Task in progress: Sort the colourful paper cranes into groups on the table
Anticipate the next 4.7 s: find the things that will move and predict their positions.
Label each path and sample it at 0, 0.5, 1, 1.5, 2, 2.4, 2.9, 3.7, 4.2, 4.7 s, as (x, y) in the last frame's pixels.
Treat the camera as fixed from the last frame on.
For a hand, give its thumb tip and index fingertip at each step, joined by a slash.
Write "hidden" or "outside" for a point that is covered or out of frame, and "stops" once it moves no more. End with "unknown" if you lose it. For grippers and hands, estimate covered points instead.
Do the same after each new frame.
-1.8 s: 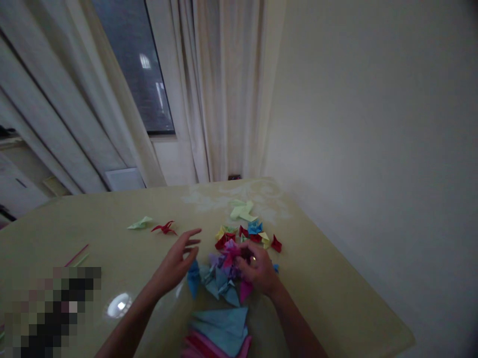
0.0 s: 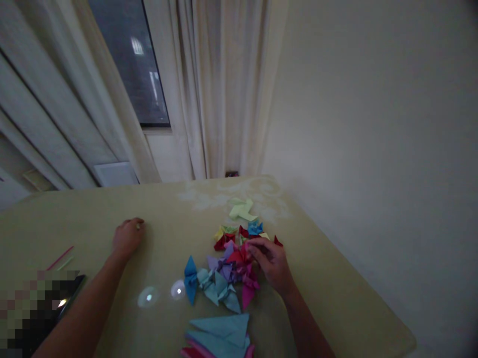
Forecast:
black smartphone: (45, 318) (45, 318) (45, 318) (45, 318) (45, 318) (45, 318) (49, 317) (74, 301) (63, 310) (62, 312)
light green paper crane: (139, 225) (208, 250) (207, 256) stops
left hand: (144, 224)/(145, 221) (205, 261)/(208, 235) (210, 269)/(210, 247) (170, 271)/(163, 286) (171, 271)/(159, 290) (106, 278)/(84, 275) (100, 284)/(70, 297) (108, 278)/(54, 268) (103, 284)/(40, 274) (103, 285)/(29, 282)
right hand: (250, 246)/(247, 242) (270, 235)/(266, 233) (248, 248)/(245, 254) (264, 232)/(268, 245) (283, 226)/(286, 241) (283, 225)/(285, 240) (283, 227)/(285, 239) (289, 227)/(295, 242) (285, 228)/(292, 244) (283, 229)/(289, 244)

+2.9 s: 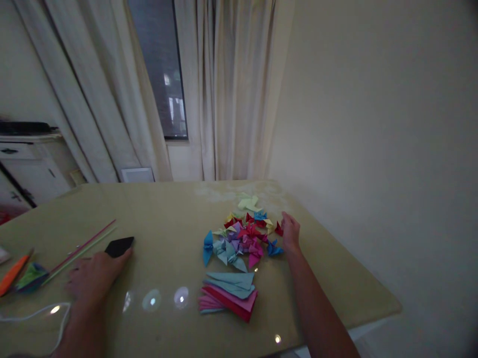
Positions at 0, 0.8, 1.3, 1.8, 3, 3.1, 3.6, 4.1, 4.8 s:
black smartphone: (103, 262) (133, 238) (133, 235) (133, 234) (124, 237) (124, 237) (123, 236) (125, 235) (127, 250)
left hand: (136, 246)/(113, 255) (151, 231)/(119, 218) (152, 229)/(119, 214) (151, 230)/(115, 215) (144, 234)/(99, 222) (144, 233)/(99, 221) (144, 231)/(100, 220) (145, 230)/(102, 220) (145, 239)/(123, 243)

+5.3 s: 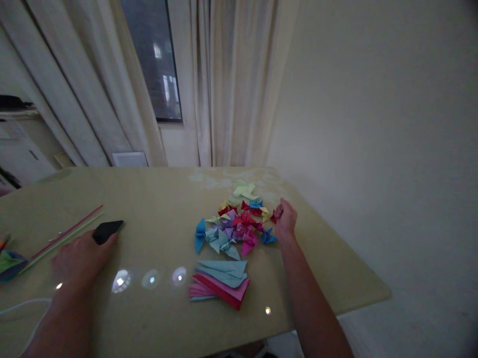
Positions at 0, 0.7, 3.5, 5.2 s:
stack of folded coloured papers: (220, 281) (229, 282) (226, 214) hidden
pile of colourful origami: (236, 226) (236, 226) (236, 228) (236, 238)
left hand: (121, 232)/(103, 240) (230, 302)/(237, 268) (223, 200)/(221, 191) (184, 222)/(177, 216)
right hand: (280, 196)/(282, 211) (282, 196)/(282, 210) (255, 202)/(253, 197) (247, 209)/(251, 206)

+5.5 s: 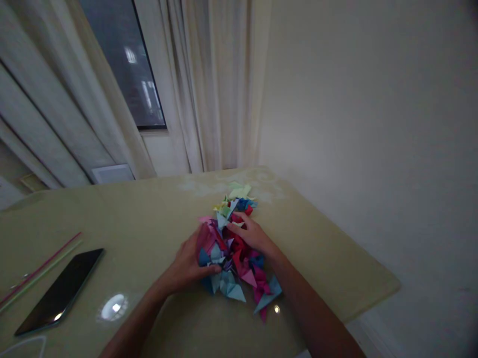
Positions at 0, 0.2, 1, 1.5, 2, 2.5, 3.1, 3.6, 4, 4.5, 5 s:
pile of colourful origami: (232, 252) (235, 245) (231, 254) (223, 231) (219, 228) (220, 233) (217, 234) stops
left hand: (216, 266)/(204, 224) (240, 249)/(225, 209) (248, 318)/(246, 267) (216, 249)/(210, 223) (214, 259)/(203, 227) (188, 254)/(177, 236) (168, 240)/(171, 234) (152, 242)/(164, 239) (180, 239)/(185, 253) (168, 238)/(181, 255) (177, 240)/(168, 235)
right hand: (227, 224)/(231, 214) (221, 226)/(225, 213) (256, 234)/(255, 215) (242, 255)/(247, 219) (237, 194)/(246, 181) (222, 206)/(223, 197) (209, 210)/(212, 199) (216, 207)/(226, 198) (211, 215)/(216, 205) (212, 219)/(216, 207) (210, 220)/(214, 209)

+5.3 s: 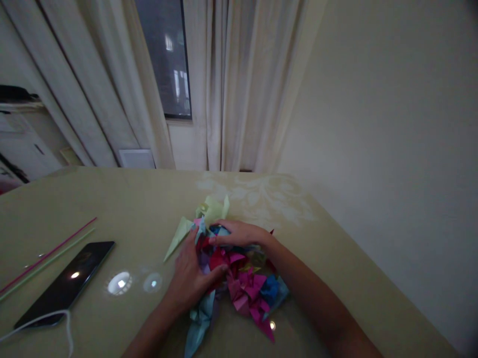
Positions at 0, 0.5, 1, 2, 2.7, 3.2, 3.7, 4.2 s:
pile of colourful origami: (226, 262) (237, 252) (235, 262) (238, 260) (233, 263) (233, 263) (232, 256) (239, 256)
left hand: (222, 260)/(200, 226) (232, 224)/(226, 196) (220, 264)/(219, 221) (228, 223)/(219, 197) (212, 320)/(241, 245) (203, 272)/(213, 219) unknown
right hand: (209, 243)/(209, 226) (232, 214)/(229, 201) (254, 250)/(253, 213) (245, 213)/(248, 214) (235, 237)/(235, 218) (238, 260)/(233, 220) (233, 239)/(228, 219) (245, 217)/(243, 191)

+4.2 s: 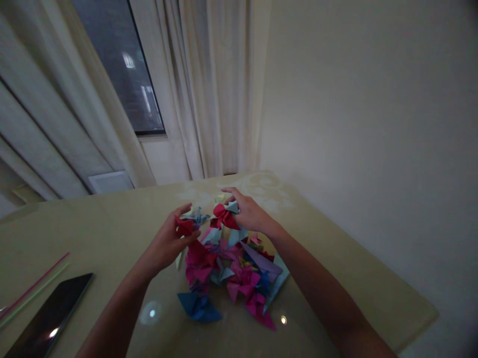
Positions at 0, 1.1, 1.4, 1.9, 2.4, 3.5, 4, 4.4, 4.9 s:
pile of colourful origami: (224, 255) (224, 260) (221, 251) (221, 249) (221, 259) (221, 257) (217, 267) (218, 251) (214, 251)
left hand: (200, 230)/(191, 205) (215, 252)/(215, 220) (207, 233)/(209, 213) (201, 234)/(188, 203) (213, 266)/(204, 224) (198, 238)/(194, 202) (210, 307)/(196, 252) (228, 263)/(224, 231) (186, 250)/(183, 240)

